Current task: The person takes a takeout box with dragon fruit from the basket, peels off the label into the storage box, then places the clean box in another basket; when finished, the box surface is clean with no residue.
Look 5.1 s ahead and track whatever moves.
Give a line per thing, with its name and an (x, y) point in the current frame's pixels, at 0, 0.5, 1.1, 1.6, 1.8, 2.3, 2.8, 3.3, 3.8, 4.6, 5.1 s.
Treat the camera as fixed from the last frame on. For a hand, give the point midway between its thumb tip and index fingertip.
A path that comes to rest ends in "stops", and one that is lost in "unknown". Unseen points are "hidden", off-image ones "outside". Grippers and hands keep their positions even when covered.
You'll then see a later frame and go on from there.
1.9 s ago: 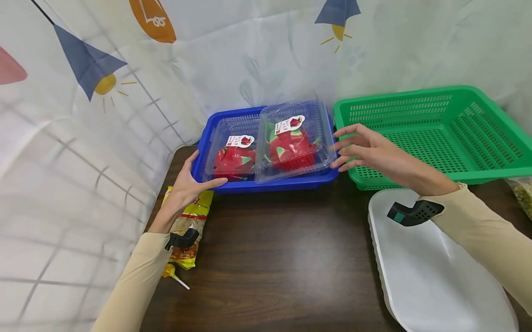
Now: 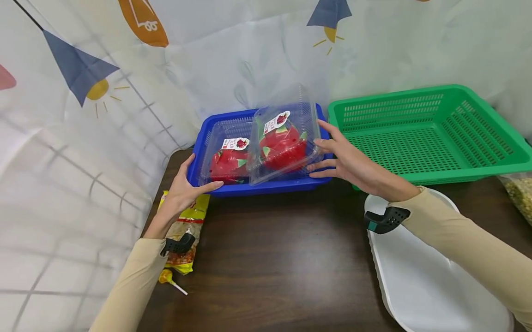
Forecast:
clear plastic box with dragon fruit: (283, 138) (284, 139) (285, 139) (291, 136) (296, 130) (306, 132) (305, 189) (319, 210) (313, 222) (304, 249) (291, 245)
white dragon fruit sticker label: (277, 122) (278, 122) (280, 122) (285, 120) (291, 112) (298, 110) (298, 170) (313, 197) (310, 212) (302, 239) (290, 232)
left hand: (193, 166) (194, 166) (194, 166) (194, 167) (194, 166) (194, 167) (193, 168) (181, 165) (230, 192) (240, 204) (230, 210)
right hand: (309, 127) (301, 130) (301, 126) (312, 118) (322, 110) (348, 112) (354, 156) (363, 175) (354, 185) (338, 199) (328, 208)

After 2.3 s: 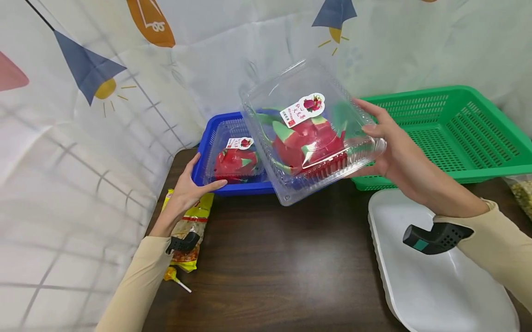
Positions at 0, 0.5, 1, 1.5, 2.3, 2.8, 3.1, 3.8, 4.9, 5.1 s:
clear plastic box with dragon fruit: (310, 132) (309, 188) (322, 209) (316, 221) (308, 248) (295, 243) (296, 240) (301, 237) (299, 228) (299, 227)
white dragon fruit sticker label: (303, 110) (302, 169) (317, 196) (314, 211) (305, 237) (294, 231) (295, 229) (300, 225) (297, 215) (296, 214)
left hand: (198, 166) (198, 166) (186, 163) (235, 190) (244, 202) (234, 208) (237, 211) (246, 207) (244, 203) (244, 203)
right hand: (352, 112) (358, 156) (367, 175) (358, 184) (342, 198) (332, 207) (331, 207) (334, 207) (330, 195) (330, 193)

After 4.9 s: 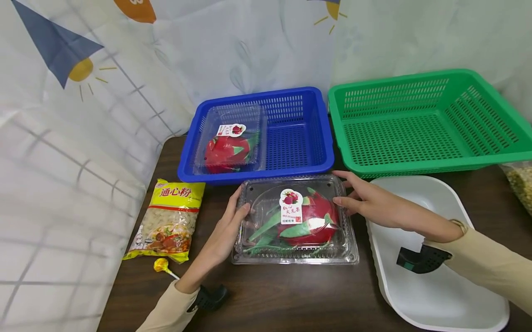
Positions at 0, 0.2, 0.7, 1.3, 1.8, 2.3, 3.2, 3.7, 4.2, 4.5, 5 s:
white dragon fruit sticker label: (291, 207) (290, 206) (290, 204) (289, 206) (289, 206) (289, 206) (288, 208) (288, 207) (288, 211) (288, 215) (299, 216)
left hand: (236, 195) (236, 195) (236, 196) (223, 195) (263, 213) stops
right hand: (325, 186) (325, 184) (326, 182) (328, 185) (327, 189) (305, 196) (275, 195) (272, 194) (274, 206) (274, 215) (292, 213)

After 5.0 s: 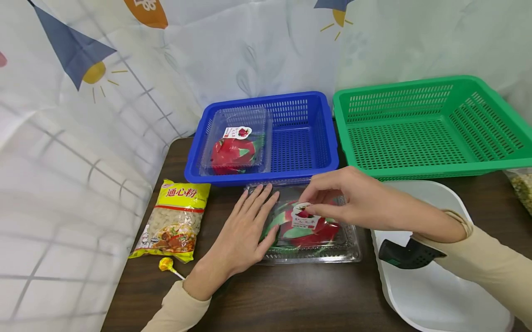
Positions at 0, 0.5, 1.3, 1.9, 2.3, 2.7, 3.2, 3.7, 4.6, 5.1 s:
white dragon fruit sticker label: (304, 217) (380, 209) (392, 237) (386, 236) (387, 235) (387, 235) (385, 232) (388, 243) stops
right hand: (297, 214) (381, 202) (384, 233) (377, 230) (377, 220) (377, 231) (383, 256) (368, 230) (330, 204) (333, 203)

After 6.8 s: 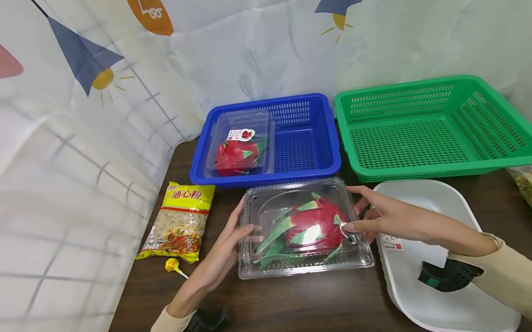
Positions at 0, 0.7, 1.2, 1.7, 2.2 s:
clear plastic box with dragon fruit: (303, 227) (314, 217) (321, 201) (332, 204) (344, 220)
left hand: (238, 210) (239, 201) (244, 185) (256, 180) (273, 167)
right hand: (341, 207) (365, 187) (371, 163) (383, 142) (367, 155)

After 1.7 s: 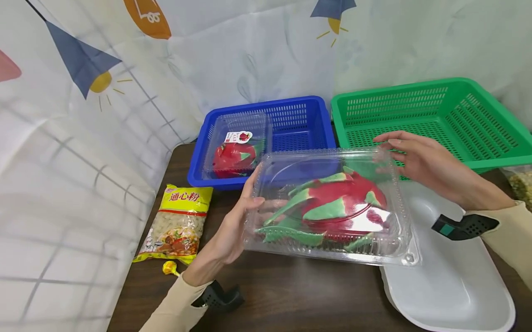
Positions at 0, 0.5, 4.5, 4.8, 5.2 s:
clear plastic box with dragon fruit: (329, 205) (340, 219) hidden (439, 130) (437, 130)
left hand: (253, 181) (271, 168) (357, 152) stops
right hand: (379, 143) (363, 156) unknown

